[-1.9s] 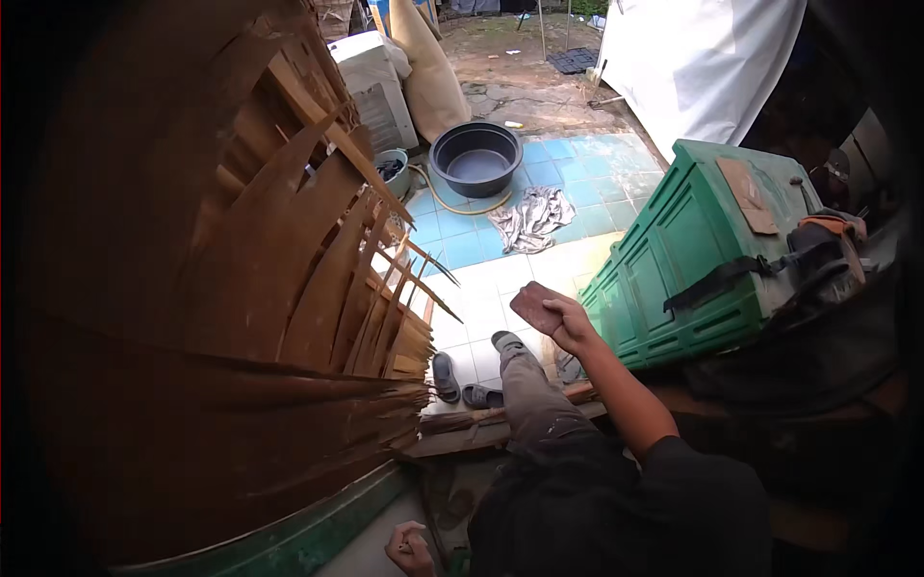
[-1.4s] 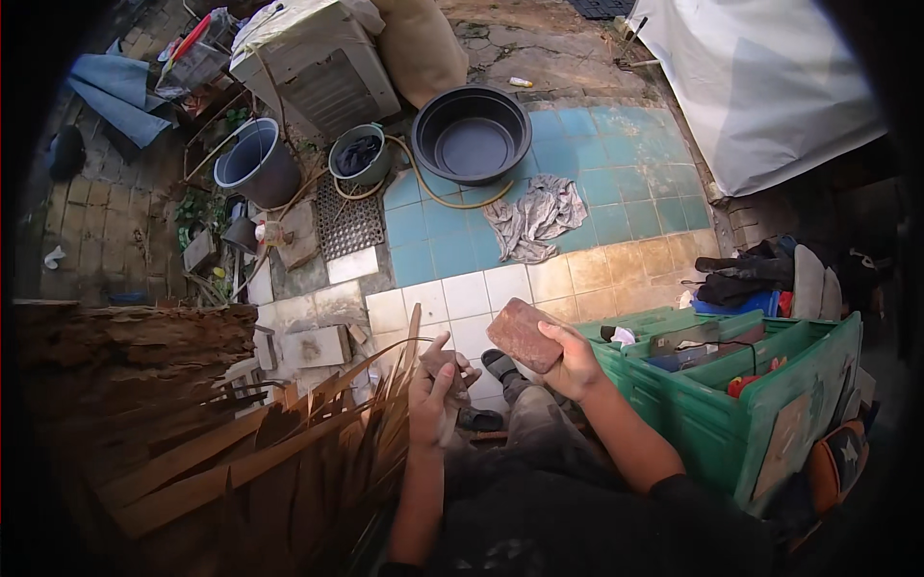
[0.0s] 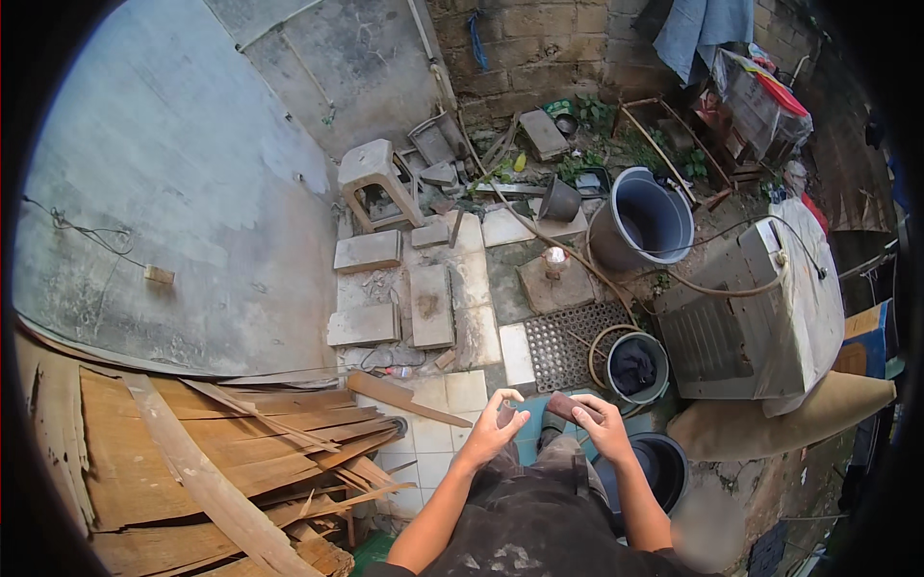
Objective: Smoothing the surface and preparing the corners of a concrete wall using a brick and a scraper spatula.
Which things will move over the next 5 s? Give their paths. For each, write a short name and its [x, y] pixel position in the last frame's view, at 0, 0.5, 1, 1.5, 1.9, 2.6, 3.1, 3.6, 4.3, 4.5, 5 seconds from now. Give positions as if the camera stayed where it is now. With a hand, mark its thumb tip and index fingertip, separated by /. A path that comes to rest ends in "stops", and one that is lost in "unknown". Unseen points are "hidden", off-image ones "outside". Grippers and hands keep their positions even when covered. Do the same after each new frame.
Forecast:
flat reddish brick piece: [566, 408] [401, 259] [314, 145] [301, 82] outside outside outside outside stops
folded reddish-brown sandpaper: [505, 415] [332, 311] [303, 166] [279, 103] [260, 35] outside outside [268, 12] [251, 15] [255, 16] outside
left hand: [531, 414]/[521, 405] [331, 294]/[341, 301] [313, 156]/[312, 165] [289, 96]/[287, 98] [267, 33]/[269, 30] outside outside [273, 7]/[275, 11] [249, 14]/[254, 14] [254, 15]/[256, 16] outside
right hand: [576, 408]/[569, 402] [403, 252]/[403, 248] [319, 150]/[326, 136] [311, 80]/[297, 75] outside outside outside [281, 6]/[284, 7] [254, 13]/[255, 14] [257, 15]/[260, 14] outside

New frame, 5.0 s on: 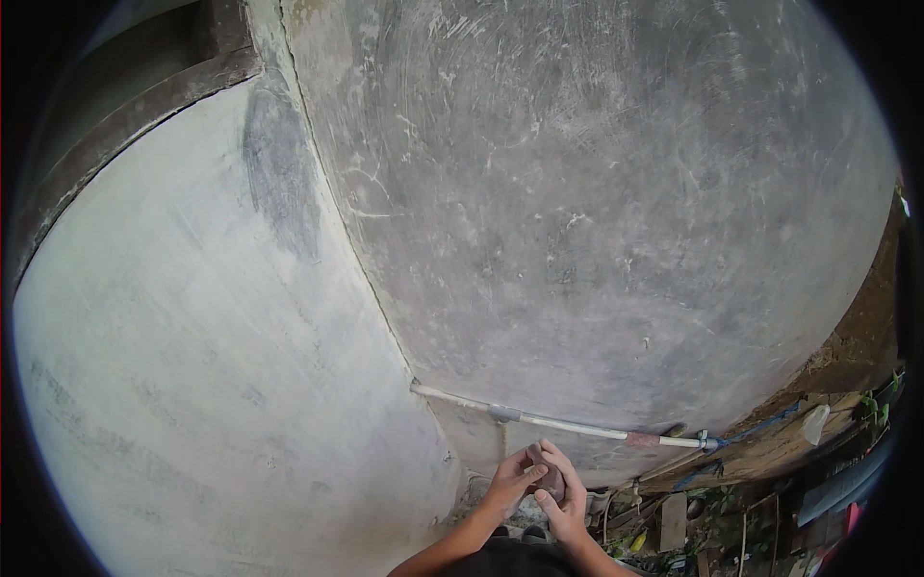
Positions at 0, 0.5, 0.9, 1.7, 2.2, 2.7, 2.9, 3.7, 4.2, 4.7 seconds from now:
folded reddish-brown sandpaper: [546, 475] [609, 443] [702, 409] [678, 238] [393, 158] [379, 59] [363, 42] [326, 106] [313, 83] [438, 440]
left hand: [544, 463]/[546, 454] [614, 454]/[607, 444] [719, 416]/[701, 403] [451, 453]/[449, 450] [308, 422]/[303, 424] [322, 426]/[316, 429] [325, 429]/[319, 431] [328, 434]/[321, 438] [327, 436]/[320, 440] [442, 452]/[451, 428]
right hand: [536, 495]/[538, 460] [601, 460]/[624, 422] [724, 419]/[720, 376] [689, 269]/[676, 233] [423, 184]/[385, 172] [404, 89]/[371, 67] [382, 108]/[348, 97] [354, 122]/[322, 117] [338, 103]/[314, 94] [450, 464]/[448, 451]

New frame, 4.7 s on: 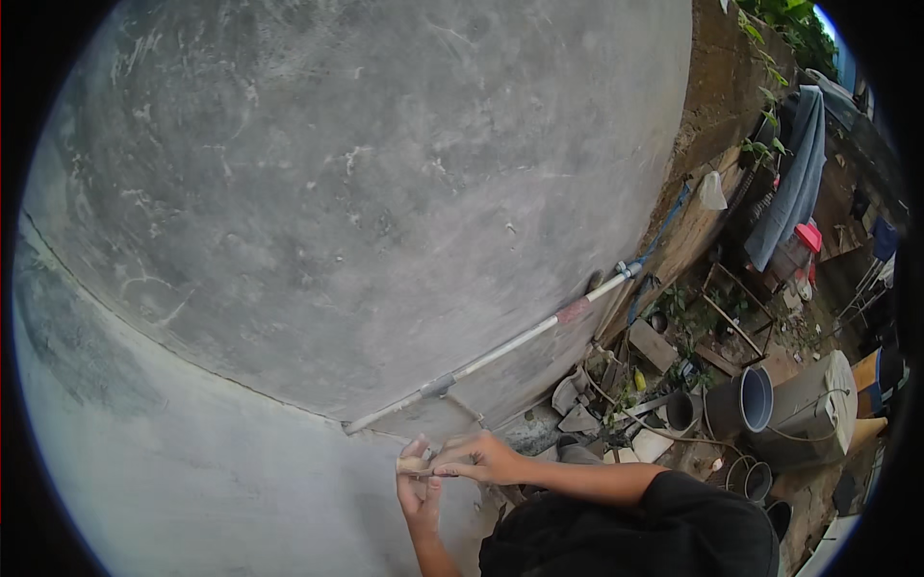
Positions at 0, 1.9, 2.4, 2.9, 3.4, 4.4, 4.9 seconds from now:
folded reddish-brown sandpaper: [416, 464] outside outside outside outside hidden hidden
green-handled scraper spatula: [593, 283] [61, 203] [43, 236] [84, 343] [372, 405] [419, 429] [348, 398]
left hand: [429, 473]/[416, 444] outside [263, 565]/[256, 574] outside outside outside outside

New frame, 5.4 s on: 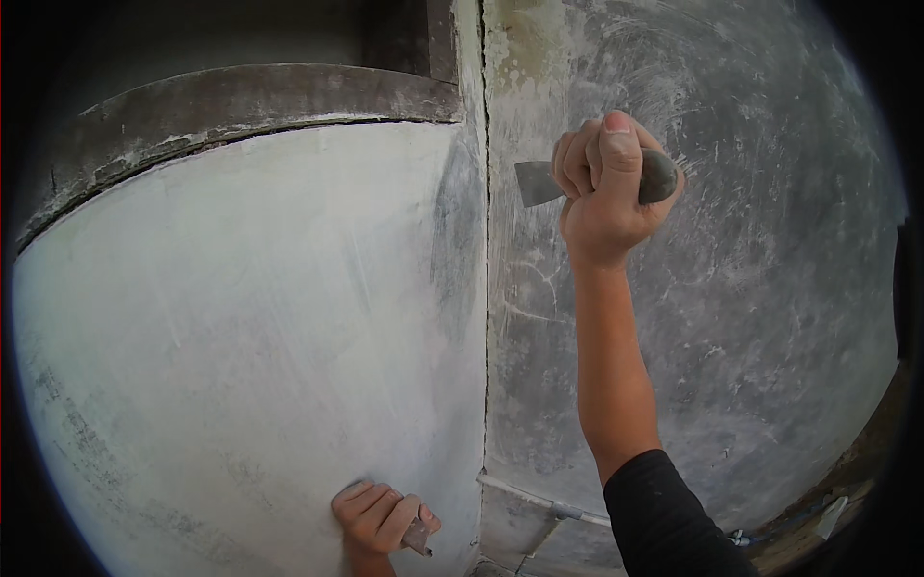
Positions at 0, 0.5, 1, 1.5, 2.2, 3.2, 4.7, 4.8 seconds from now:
green-handled scraper spatula: [580, 179] [554, 162] [545, 160] [514, 157] [503, 161] [505, 170] [564, 454] [555, 432]
left hand: [417, 498]/[407, 504] [429, 504]/[409, 512] [424, 510]/[412, 517] [443, 503]/[415, 513] [429, 508]/[413, 517] [437, 512]/[414, 515] [419, 504]/[404, 513] [436, 495]/[421, 501]
right hand: [591, 113]/[578, 179] [566, 93]/[553, 155] [544, 91]/[535, 150] [533, 87]/[527, 141] [533, 93]/[526, 147] [523, 109]/[520, 164] [531, 463]/[547, 455] [529, 449]/[542, 448]

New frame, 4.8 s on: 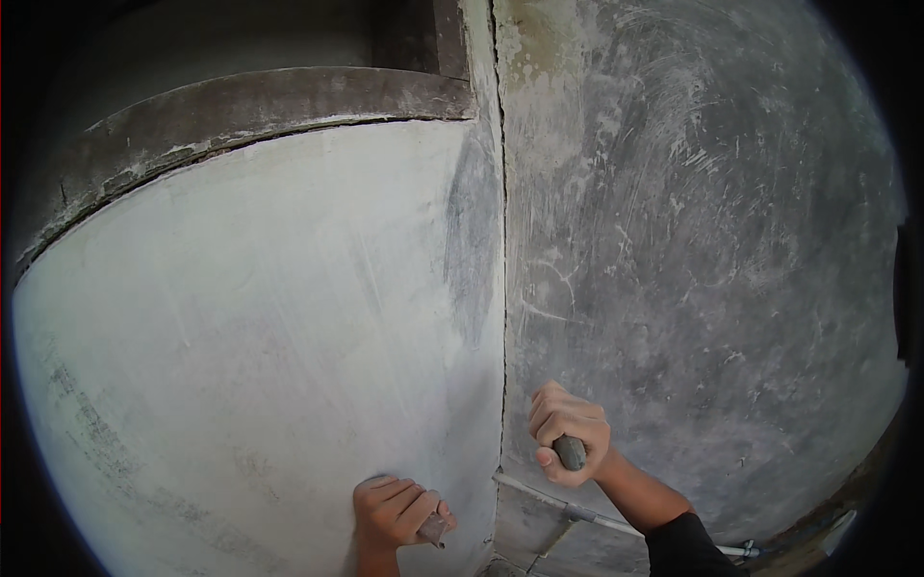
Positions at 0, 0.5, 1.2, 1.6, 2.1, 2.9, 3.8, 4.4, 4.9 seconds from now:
folded reddish-brown sandpaper: [432, 529] [521, 471] [515, 278] [525, 240] [526, 227] [519, 208] [530, 206] [530, 228] [538, 224]
green-handled scraper spatula: [564, 440] [548, 470] [538, 281] [522, 266] [519, 256] [508, 237] [516, 228] [517, 255] [516, 247]
left hand: [444, 497]/[429, 503] [536, 463]/[525, 426] [510, 287]/[519, 229] [531, 241]/[510, 195] [540, 223]/[507, 196] [537, 209]/[499, 194] [539, 208]/[503, 188] [536, 223]/[504, 198] [539, 226]/[501, 197]
right hand: [536, 457]/[551, 455] [567, 485]/[577, 460] [553, 287]/[540, 253] [536, 260]/[527, 228] [527, 265]/[523, 228] [520, 251]/[518, 218] [520, 244]/[522, 212] [518, 256]/[523, 224] [517, 251]/[522, 220]

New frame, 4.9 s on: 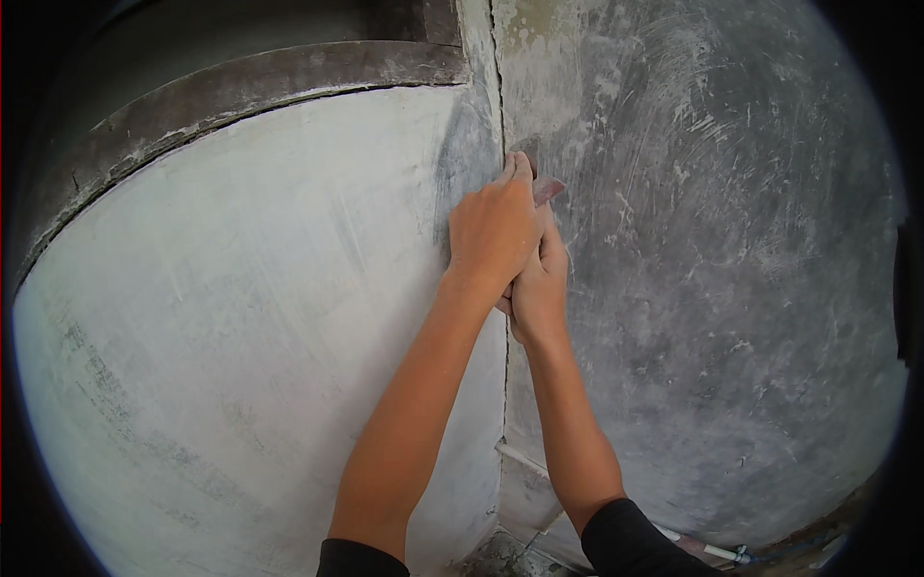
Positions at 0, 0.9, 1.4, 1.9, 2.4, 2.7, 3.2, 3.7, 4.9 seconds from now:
folded reddish-brown sandpaper: [547, 192] [554, 191] [560, 233] [553, 201] [613, 168] [646, 123] [636, 105] [625, 94] [574, 77]
green-handled scraper spatula: [524, 213] [532, 214] [596, 389] [598, 504] [691, 113] [651, 86] [637, 73] [631, 65] [585, 53]
left hand: [547, 193]/[511, 164] [557, 189]/[522, 160] [560, 226]/[543, 180] [561, 191]/[520, 143] [606, 162]/[581, 98] [615, 118]/[601, 66] [601, 101]/[588, 58] [588, 96]/[580, 53] [553, 73]/[547, 36]
right hand: [522, 217]/[532, 187] [534, 216]/[529, 189] [598, 410]/[596, 370] [602, 528]/[615, 502] [730, 167]/[688, 122] [687, 116]/[642, 86] [669, 95]/[641, 77] [672, 89]/[637, 62] [630, 91]/[630, 88]

